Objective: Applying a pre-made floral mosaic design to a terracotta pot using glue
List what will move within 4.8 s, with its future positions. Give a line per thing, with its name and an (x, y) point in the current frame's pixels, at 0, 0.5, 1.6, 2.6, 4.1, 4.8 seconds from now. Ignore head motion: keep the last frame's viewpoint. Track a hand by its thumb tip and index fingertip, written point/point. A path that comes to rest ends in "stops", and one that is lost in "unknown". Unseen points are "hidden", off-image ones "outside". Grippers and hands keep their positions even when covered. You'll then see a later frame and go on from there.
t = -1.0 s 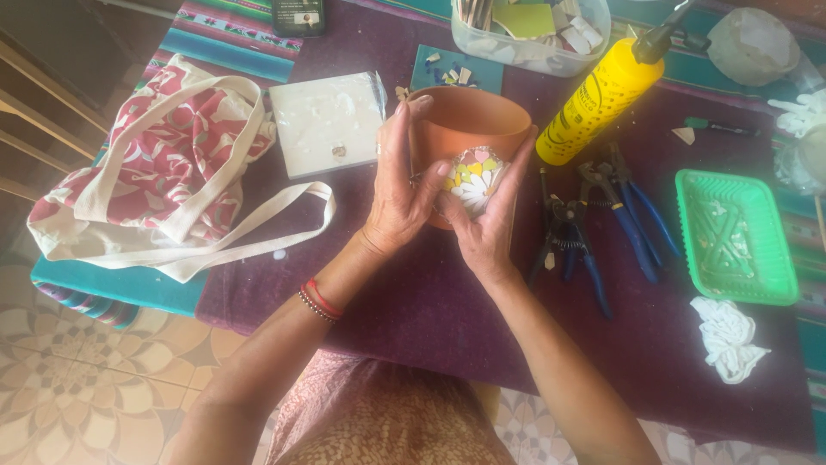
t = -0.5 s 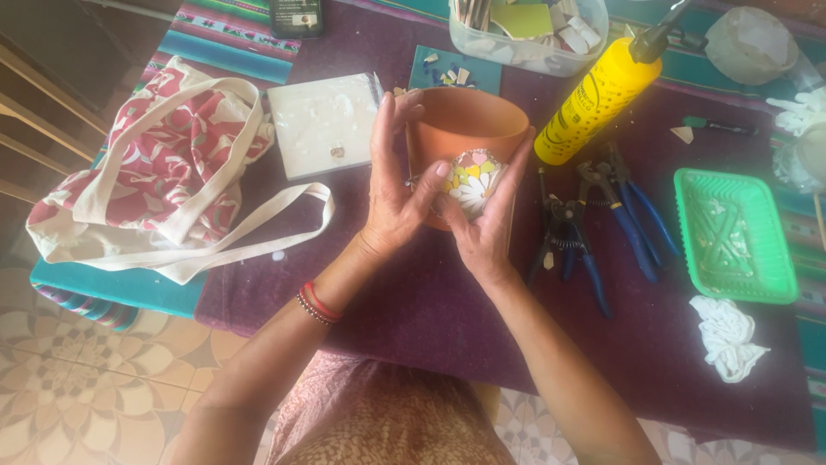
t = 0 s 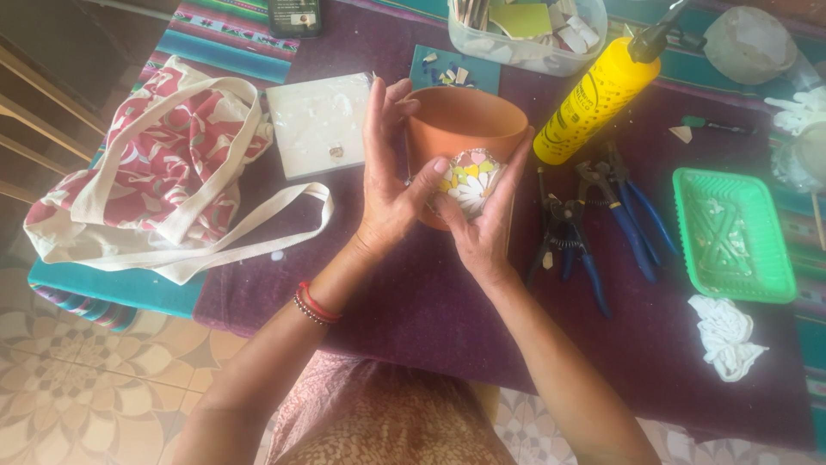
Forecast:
terracotta pot with floral mosaic: (466, 155) (466, 155) (466, 155) (468, 156) (462, 192) (447, 215)
left hand: (440, 162)/(378, 87) (441, 163)/(383, 86) (447, 169)/(442, 163) (433, 167)/(442, 165) (415, 171)/(413, 150) (409, 184)/(408, 182)
right hand: (441, 193)/(528, 137) (440, 192)/(528, 135) (441, 193)/(527, 134) (440, 190)/(528, 135) (432, 200)/(526, 149) (507, 201)/(505, 185)

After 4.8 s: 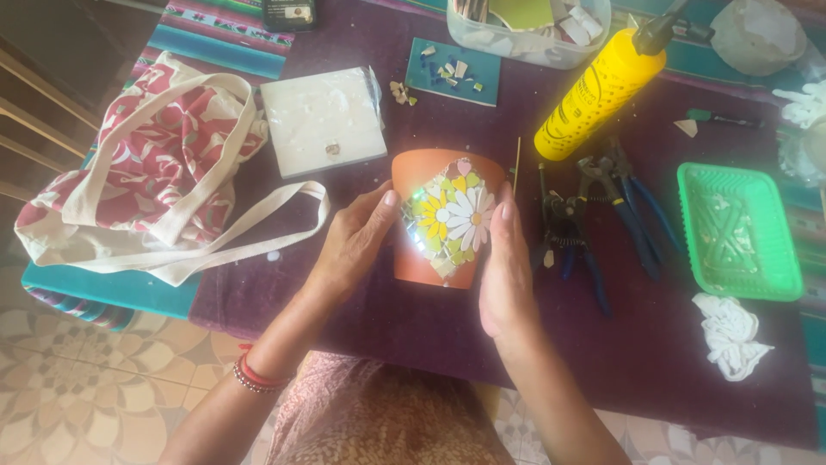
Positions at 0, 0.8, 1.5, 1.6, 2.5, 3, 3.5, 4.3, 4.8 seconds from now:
left hand: (406, 185)/(406, 181) (379, 198)/(389, 184) (366, 222)/(365, 192) (361, 226)/(359, 193) (426, 264)/(411, 196) (418, 257)/(377, 188) (406, 248)/(348, 181) (388, 206)/(341, 154) (383, 194)/(351, 153)
right hand: (508, 201)/(505, 184) (524, 222)/(521, 186) (474, 231)/(518, 189) (478, 230)/(506, 194) (441, 259)/(471, 201) (470, 254)/(488, 202) (484, 242)/(509, 197) (482, 227)/(521, 203) (489, 229)/(524, 207)

